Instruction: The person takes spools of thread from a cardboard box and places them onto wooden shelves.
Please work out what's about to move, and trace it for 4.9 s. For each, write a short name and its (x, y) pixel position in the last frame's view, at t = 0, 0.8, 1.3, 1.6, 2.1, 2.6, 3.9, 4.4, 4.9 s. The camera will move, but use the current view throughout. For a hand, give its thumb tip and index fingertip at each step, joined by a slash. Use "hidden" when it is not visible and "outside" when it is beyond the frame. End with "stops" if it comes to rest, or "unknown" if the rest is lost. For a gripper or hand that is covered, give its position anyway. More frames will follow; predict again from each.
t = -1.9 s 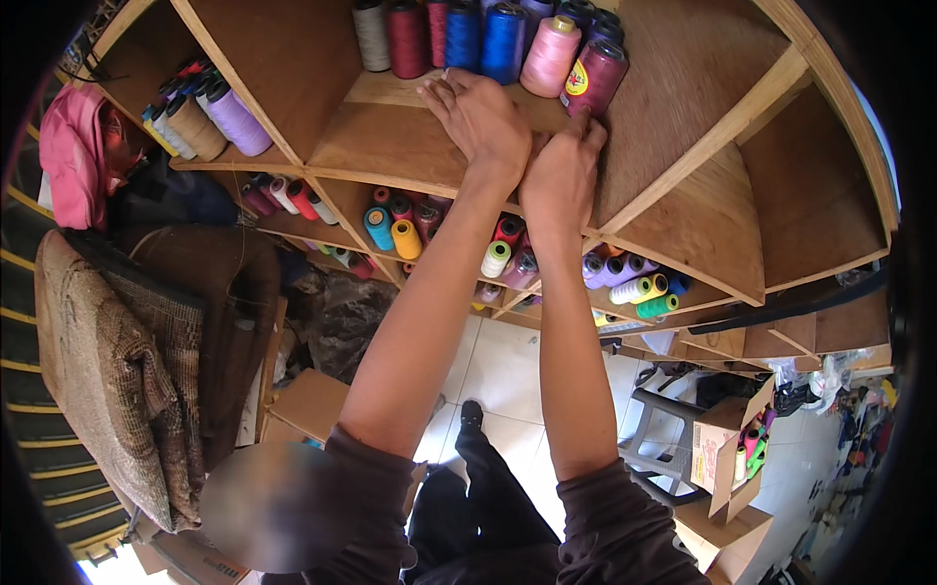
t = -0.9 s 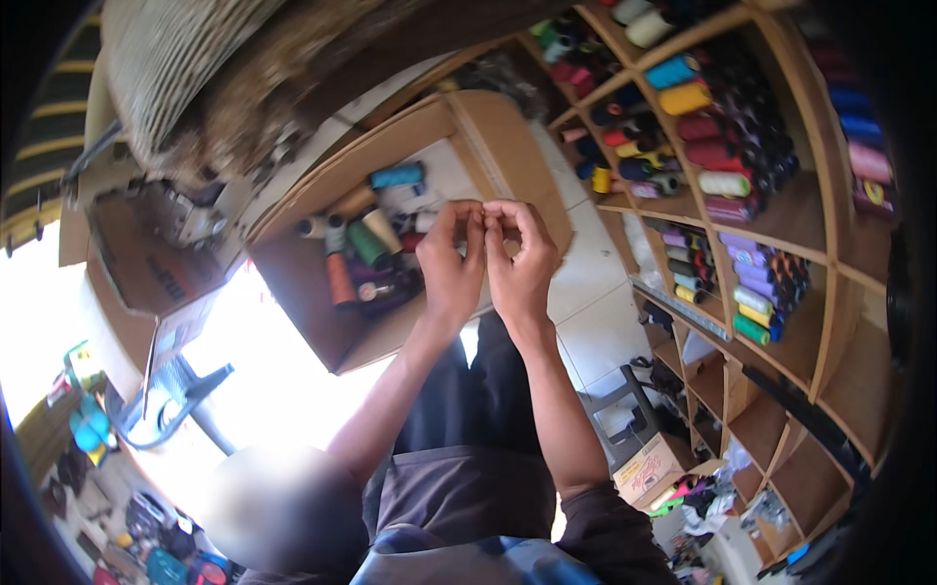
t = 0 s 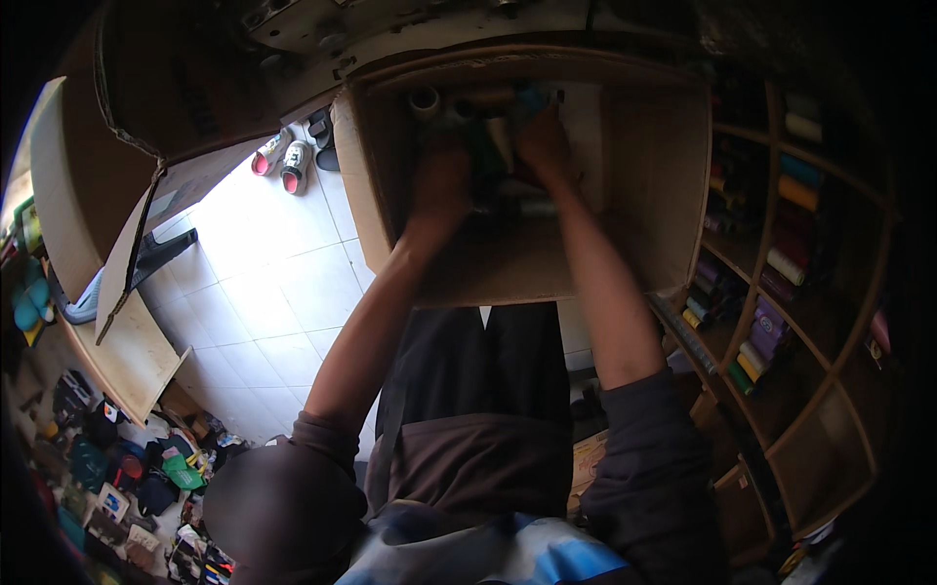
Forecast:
green thread spool: (482, 146) (459, 145) (622, 184) (648, 199) (699, 229) (650, 212) hidden hidden hidden
pale green thread spool: (533, 208) (548, 206) (557, 204) (554, 200) (546, 181) (569, 173) hidden hidden hidden
left hand: (452, 178)/(454, 146) (425, 146)/(417, 124) (534, 200)/(543, 188) (537, 191)/(551, 179) (521, 215)/(516, 165) (554, 222)/(545, 174) unknown
right hand: (505, 122)/(522, 116) (470, 157)/(481, 149) (610, 168)/(611, 179) (639, 174)/(627, 188) (684, 231)/(676, 195) (614, 217)/(630, 176) unknown

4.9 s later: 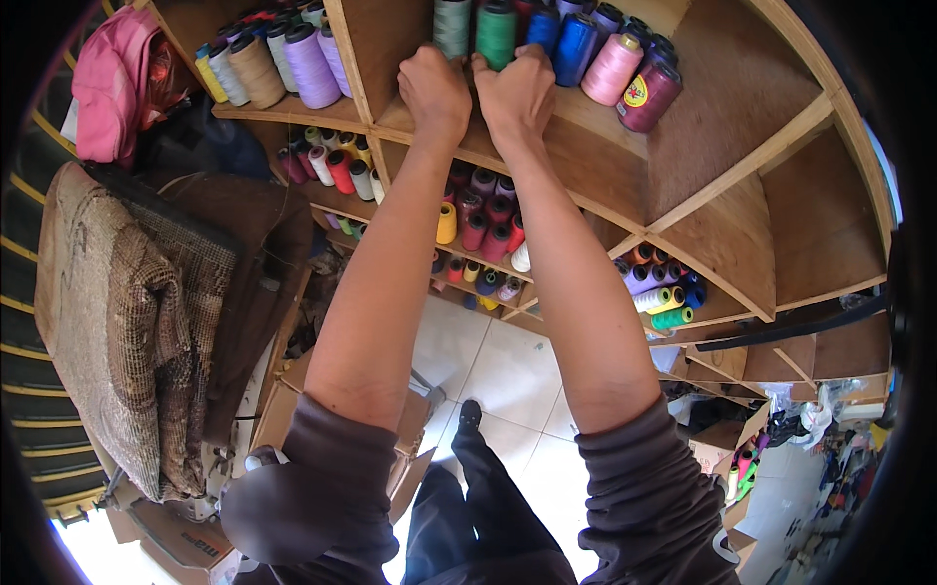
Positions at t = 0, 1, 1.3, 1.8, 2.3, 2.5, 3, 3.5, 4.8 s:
cream thread spool: (282, 481) (282, 481) (282, 481) (282, 481) (282, 481) (282, 481) (291, 485) (293, 489) (549, 58)
tan thread spool: hidden (298, 455) (298, 455) (298, 455) (298, 455) (298, 455) (308, 451) (321, 446) (588, 74)
left hand: (458, 60)/(443, 66) (459, 353)/(455, 355) (360, 493)/(365, 502) (313, 523)/(314, 518) (301, 481)/(283, 479) (301, 468)/(286, 474) (304, 470)/(289, 476) (305, 480)/(293, 471) (559, 80)/(532, 48)
right hand: (480, 60)/(523, 55) (480, 185)/(504, 198) (365, 482)/(365, 479) (337, 474)/(348, 457) (349, 450)/(352, 432) (334, 450)/(329, 437) (318, 454)/(305, 448) (327, 475)/(326, 437) (566, 76)/(602, 67)

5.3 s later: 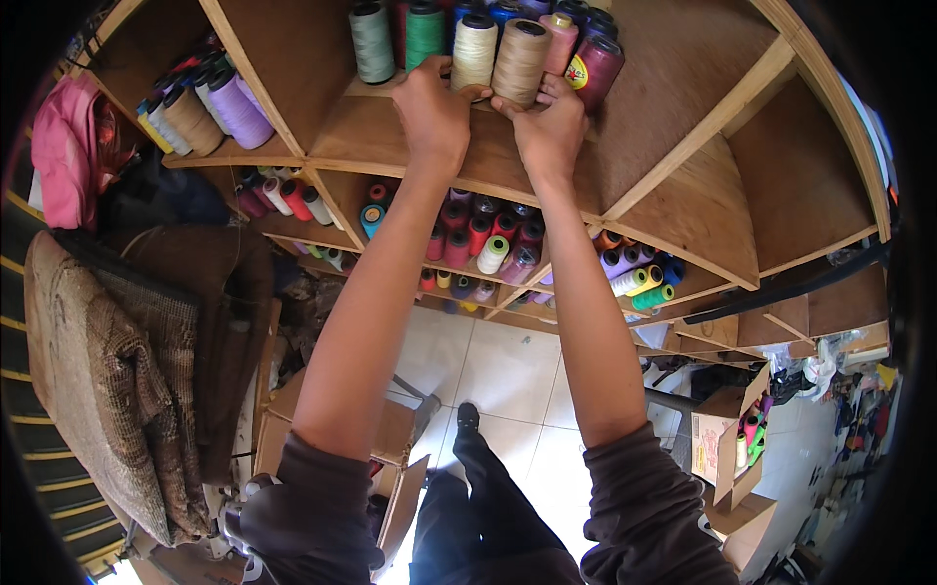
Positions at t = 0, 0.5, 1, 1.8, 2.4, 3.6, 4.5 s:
magenta-purple thread spool: hidden hidden (309, 479) (309, 479) hidden hidden (301, 448)
left hand: (484, 88)/(452, 66) (479, 95)/(441, 72) (408, 500)/(402, 495) (338, 489)/(310, 478) (327, 465)/(323, 456) (319, 460)/(315, 456) (329, 463)/(310, 428)
right hand: (495, 100)/(531, 81) (506, 93)/(541, 70) (369, 486)/(367, 481) (337, 500)/(325, 481) (379, 489)/(374, 474) (384, 513)/(377, 495) (320, 463)/(325, 395)

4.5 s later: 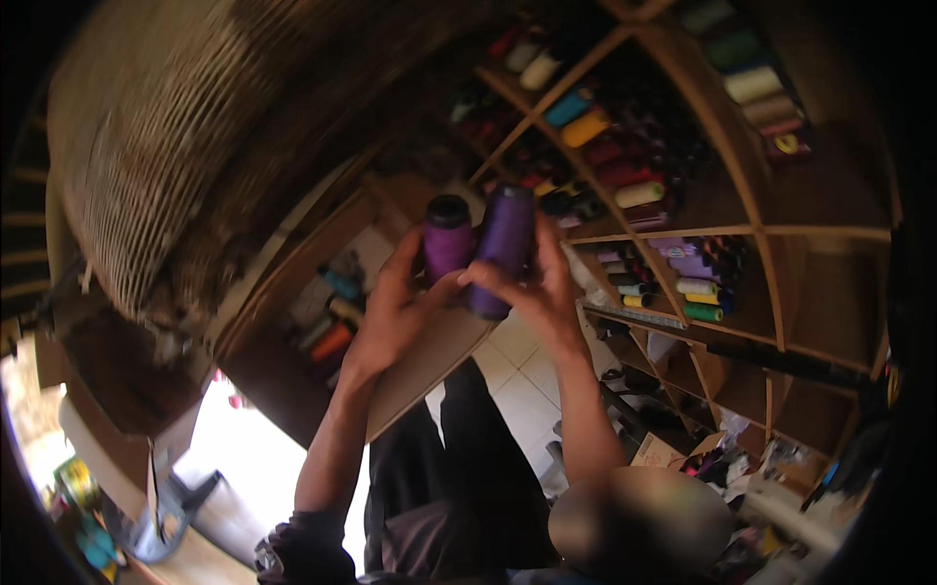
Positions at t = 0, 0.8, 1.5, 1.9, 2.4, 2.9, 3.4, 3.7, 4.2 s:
magenta-purple thread spool: (448, 241) (779, 129) (780, 126) (784, 134) stops
dark violet thread spool: (501, 252) (783, 158) (793, 160) stops
sage green thread spool: (307, 338) (307, 338) (307, 338) (307, 338) (307, 338) (307, 338) (318, 327) (324, 321) (333, 312)
left hand: (469, 278)/(452, 228) (773, 145)/(776, 116) (764, 135)/(758, 123) (772, 140)/(765, 130) (437, 340)/(428, 337) (351, 378)/(345, 367) (341, 325)/(327, 310) (335, 323)/(317, 309) (324, 319)/(316, 312)
right hand: (481, 269)/(514, 198) (765, 166)/(787, 165) (761, 165)/(786, 174) (759, 161)/(781, 166) (442, 349)/(439, 335) (366, 357)/(354, 348) (359, 285)/(362, 258) (388, 314)/(391, 293) (357, 365)/(370, 343)

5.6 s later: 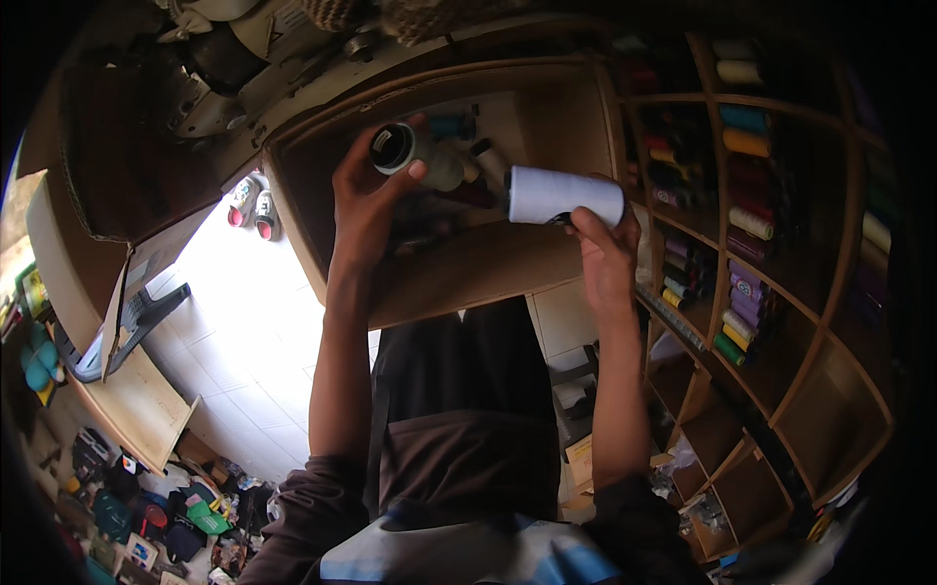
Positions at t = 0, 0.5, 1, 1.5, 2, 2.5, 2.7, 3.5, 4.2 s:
sage green thread spool: (416, 155) (552, 148) (874, 238) hidden hidden hidden hidden hidden hidden
white thread spool with black label: (565, 197) (697, 248) (871, 382) hidden hidden hidden hidden hidden hidden
left hand: (423, 159)/(409, 122) (520, 186)/(527, 114) (863, 230)/(861, 177) unknown
right hand: (575, 214)/(589, 180) (693, 248)/(704, 216) (858, 360)/(867, 340) unknown

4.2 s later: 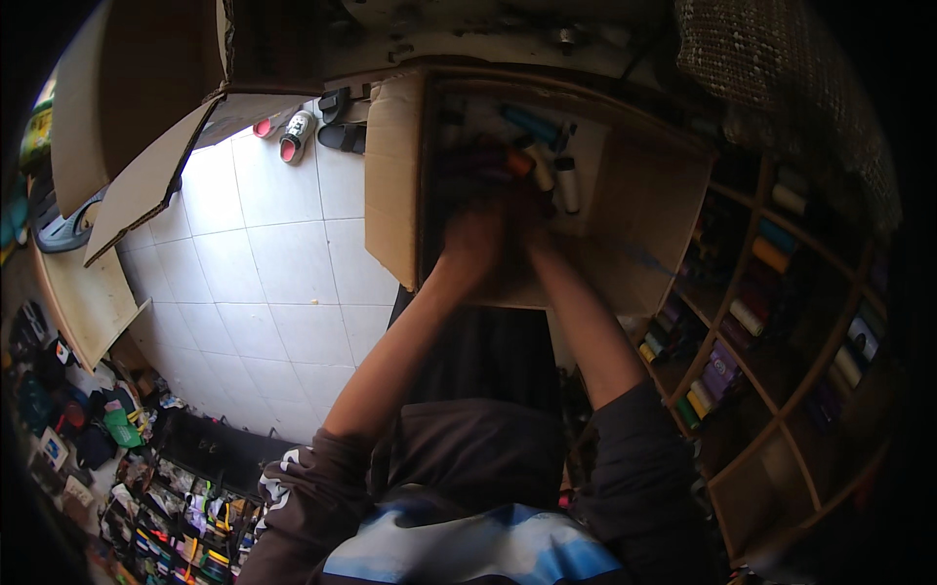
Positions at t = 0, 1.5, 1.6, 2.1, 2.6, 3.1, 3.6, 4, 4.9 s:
lavender thread spool: hidden (666, 232) (703, 259) (805, 385) (848, 339) (854, 339) (848, 346) (848, 346) hidden
lavender thread spool: hidden (727, 286) (737, 307) (802, 420) (840, 360) (842, 357) (839, 363) (839, 363) hidden
left hand: (492, 224)/(494, 212) (638, 258)/(626, 202) (671, 300)/(664, 236) (784, 382)/(807, 366) (836, 336)/(847, 329) (838, 334)/(847, 324) (655, 338)/(648, 340) (485, 244)/(482, 236) (485, 134)/(484, 108)
right hand: (500, 192)/(502, 185) (700, 282)/(703, 257) (713, 308)/(718, 277) (783, 396)/(798, 396) (829, 342)/(833, 356) (830, 334)/(833, 353) (667, 314)/(677, 317) (549, 224)/(546, 217) (499, 160)/(499, 148)

